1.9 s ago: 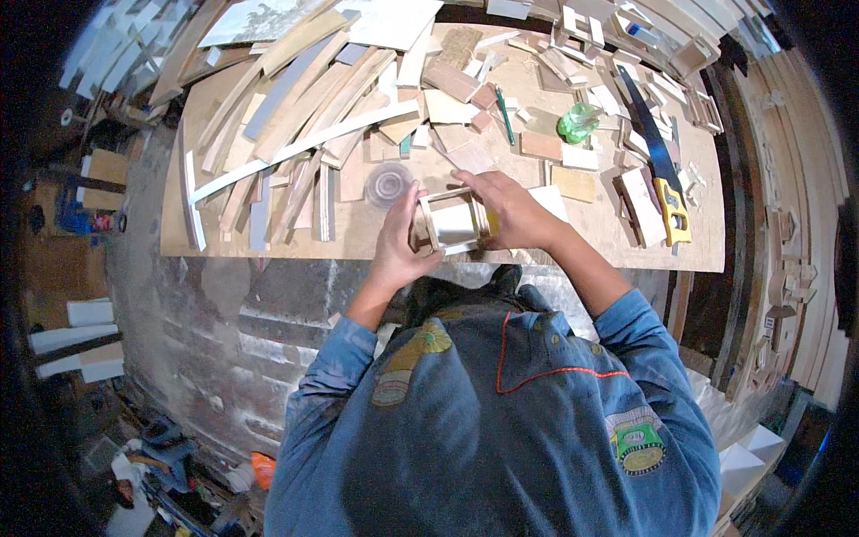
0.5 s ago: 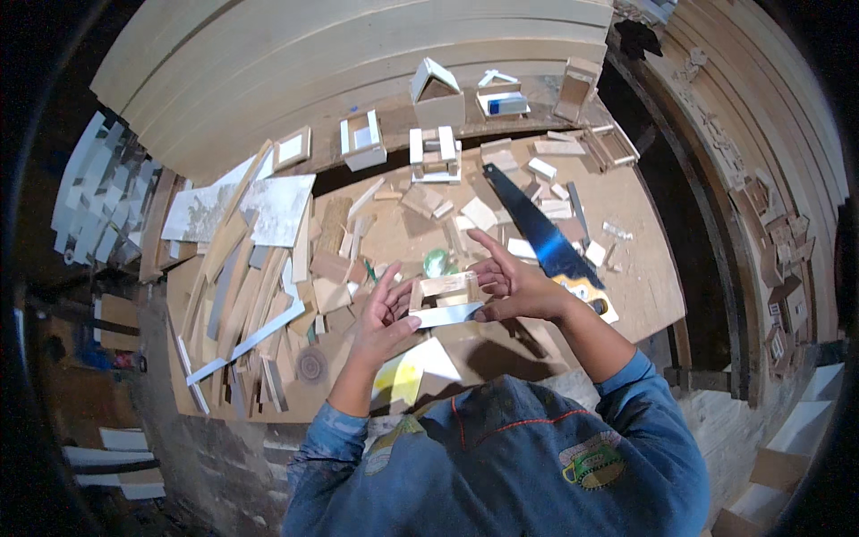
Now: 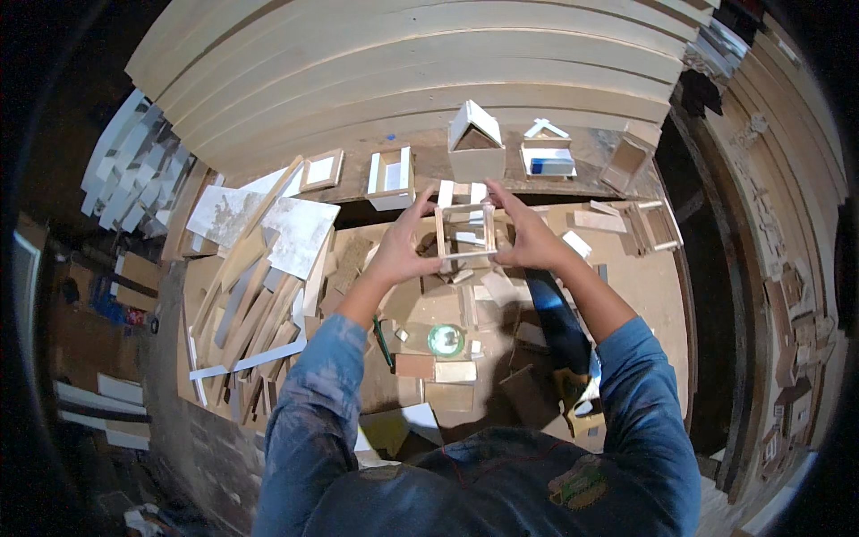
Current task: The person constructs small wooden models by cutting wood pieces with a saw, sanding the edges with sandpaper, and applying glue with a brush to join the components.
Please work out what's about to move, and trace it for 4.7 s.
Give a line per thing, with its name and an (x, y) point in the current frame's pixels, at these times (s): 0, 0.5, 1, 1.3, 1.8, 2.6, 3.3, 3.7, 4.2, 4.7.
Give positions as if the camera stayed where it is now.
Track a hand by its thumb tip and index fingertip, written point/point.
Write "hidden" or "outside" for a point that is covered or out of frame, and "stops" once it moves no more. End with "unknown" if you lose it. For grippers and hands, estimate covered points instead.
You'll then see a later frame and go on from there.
small open wooden frame model: (466, 234) (462, 207) stops
notched white board with yellow stain: (399, 427) (399, 427) (399, 427) (399, 427) (385, 431) (391, 470) (538, 403) (553, 396) (513, 417) (510, 467)
hand saw with yellow handle: (565, 336) (565, 336) (565, 336) (565, 336) (565, 336) (565, 336) (565, 336) (566, 338) (560, 324) (613, 404)
left hand: (444, 264)/(428, 186) (442, 232)/(430, 166) (398, 251)/(369, 192) (302, 355)/(276, 321) (370, 445)/(345, 406) (369, 454)/(364, 427) (511, 421)/(493, 378) (514, 404)/(508, 369) (471, 415)/(473, 380) (475, 450)/(500, 428)
right hand: (493, 257)/(488, 179) (488, 229)/(486, 158) (506, 236)/(514, 159) (555, 294)/(557, 251) (444, 448)/(431, 436) (438, 453)/(441, 427) (543, 413)/(537, 406) (585, 413)/(584, 400) (572, 408)/(576, 396) (606, 491)/(612, 483)

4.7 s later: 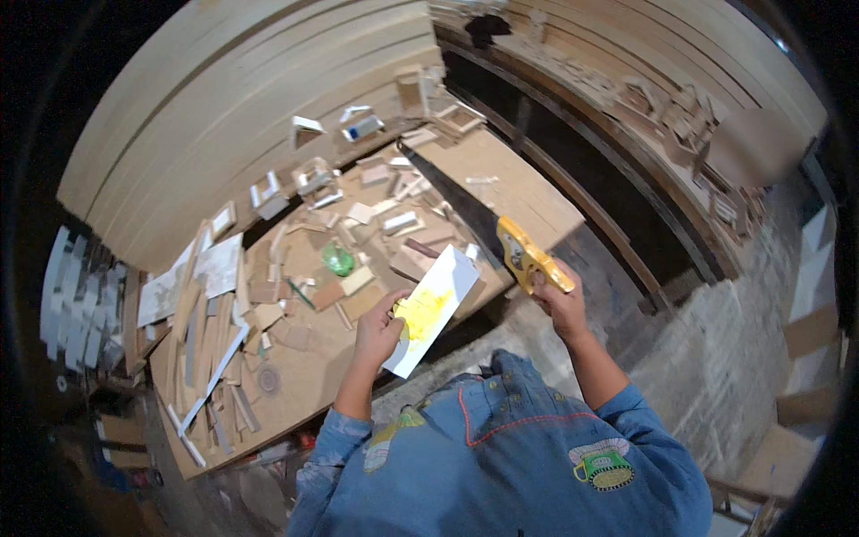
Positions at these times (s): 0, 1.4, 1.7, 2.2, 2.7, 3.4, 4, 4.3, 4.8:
notched white board with yellow stain: (429, 310) (533, 221) (520, 219) stops
hand saw with yellow handle: (486, 226) (617, 240) (607, 229) (597, 216) (594, 218) (596, 208) stops
left hand: (400, 324)/(407, 293) (537, 224)/(531, 195) (560, 222)/(543, 195) (564, 214)/(547, 189) (560, 219)/(545, 194) (551, 203)/(545, 199) stops
right hand: (536, 285)/(537, 277) (646, 272)/(645, 275) (637, 265)/(640, 266) (629, 250)/(637, 251) (629, 249)/(638, 256) (631, 233)/(639, 243) (636, 235)/(644, 241) (633, 241)/(640, 247) (631, 241)/(640, 245)

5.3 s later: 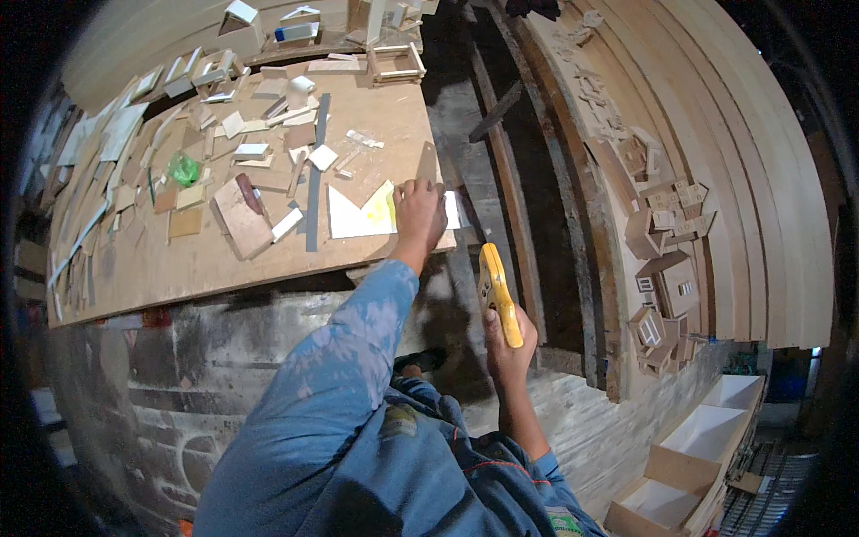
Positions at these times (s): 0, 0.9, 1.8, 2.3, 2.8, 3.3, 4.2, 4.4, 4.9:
hand saw with yellow handle: (481, 242) (478, 250) (481, 246) (473, 241) (459, 243) (491, 251) (481, 241) (481, 225) (480, 226)
right hand: (486, 309)/(492, 316) (484, 312)/(488, 321) (483, 306)/(490, 311) (476, 303)/(486, 316) (461, 307)/(474, 317) (493, 322)/(498, 327) (489, 300)/(495, 307) (489, 273)/(495, 282) (494, 270)/(496, 274)

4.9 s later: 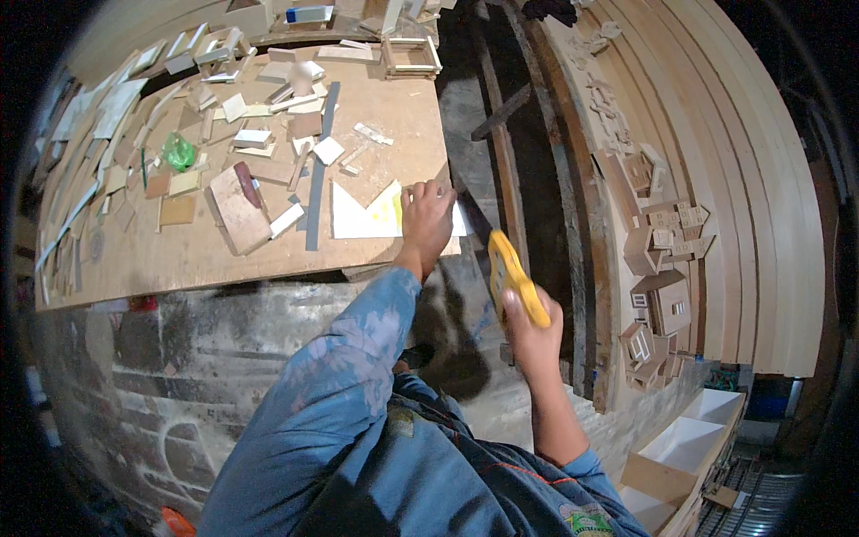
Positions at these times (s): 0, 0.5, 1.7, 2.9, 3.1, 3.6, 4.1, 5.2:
notched white board with yellow stain: (391, 211) (391, 210) (392, 211) (387, 210) (391, 207) (415, 211) (444, 213) (449, 217)
hand saw with yellow handle: (490, 236) (495, 244) (478, 213) (487, 248) (524, 269) (542, 307) (508, 261) (500, 250)
left hand: (445, 200)/(448, 195) (445, 201)/(447, 194) (449, 203)/(453, 196) (446, 199)/(448, 198) (449, 199)/(452, 193) (400, 213)/(400, 184) (436, 214)/(433, 187) (445, 214)/(440, 181)
right hand: (500, 282)/(502, 285) (509, 287)/(507, 296) (484, 236)/(484, 247) (494, 272)/(492, 275) (539, 294)/(535, 303) (553, 346)/(546, 351) (515, 320)/(515, 322) (516, 299)/(512, 311)

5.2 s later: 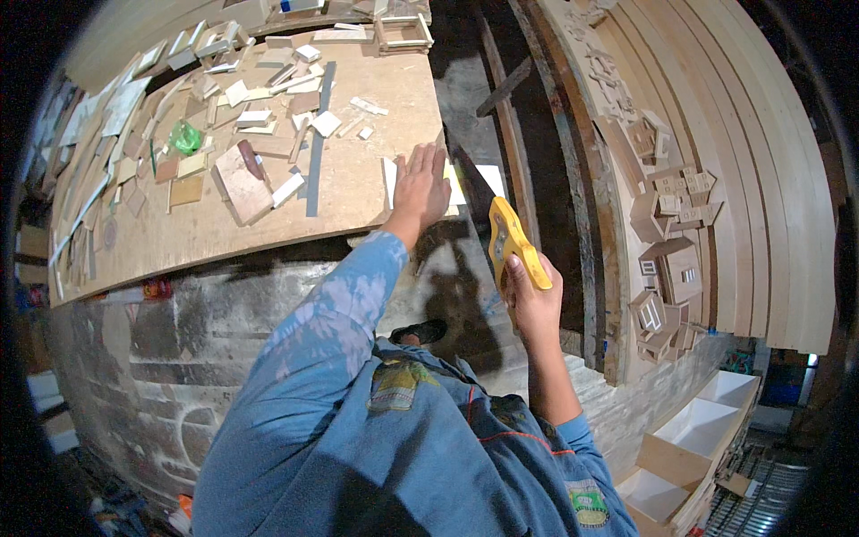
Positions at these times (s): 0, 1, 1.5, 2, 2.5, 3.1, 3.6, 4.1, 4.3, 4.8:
hand saw with yellow handle: (493, 208) (484, 186) (496, 206) (502, 208) (500, 197) (480, 165) (480, 168) (481, 172) (485, 182) (476, 168)
right hand: (510, 256)/(508, 270) (501, 228)/(503, 240) (522, 245)/(522, 260) (526, 247)/(528, 262) (527, 233)/(528, 250) (493, 187)/(497, 202) (495, 190)/(499, 201) (496, 199)/(502, 208) (499, 209)/(501, 217) (488, 187)/(492, 196)

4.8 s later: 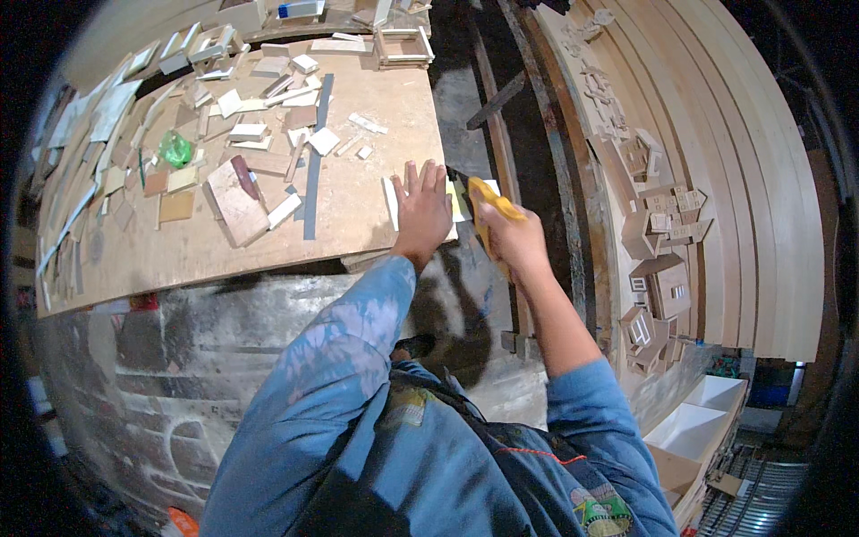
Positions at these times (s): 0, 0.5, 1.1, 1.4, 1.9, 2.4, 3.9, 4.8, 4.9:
notched white board with yellow stain: (452, 201) (449, 199) (452, 202) (453, 203) (436, 203) (380, 218) (398, 197) stops
hand saw with yellow handle: (475, 192) (474, 190) (489, 210) (477, 201) (471, 190) (482, 166) (391, 151) (333, 141) (333, 141)
small white rectangular board piece: hidden hidden hidden hidden hidden (480, 219) (308, 254) (262, 268) (260, 262)
left hand: (447, 196)/(438, 167) (447, 198)/(438, 168) (445, 196)/(437, 166) (447, 196)/(439, 164) (477, 159)/(468, 151) (488, 208)/(478, 200) (292, 258)/(292, 237) (268, 291)/(244, 222) (267, 287)/(244, 218)
right hand: (487, 211)/(490, 220) (487, 206)/(491, 221) (501, 219)/(505, 234) (483, 219)/(489, 232) (471, 234)/(481, 242) (496, 246)/(507, 260) (434, 231)/(433, 221) (275, 240)/(276, 246) (277, 234)/(278, 241)

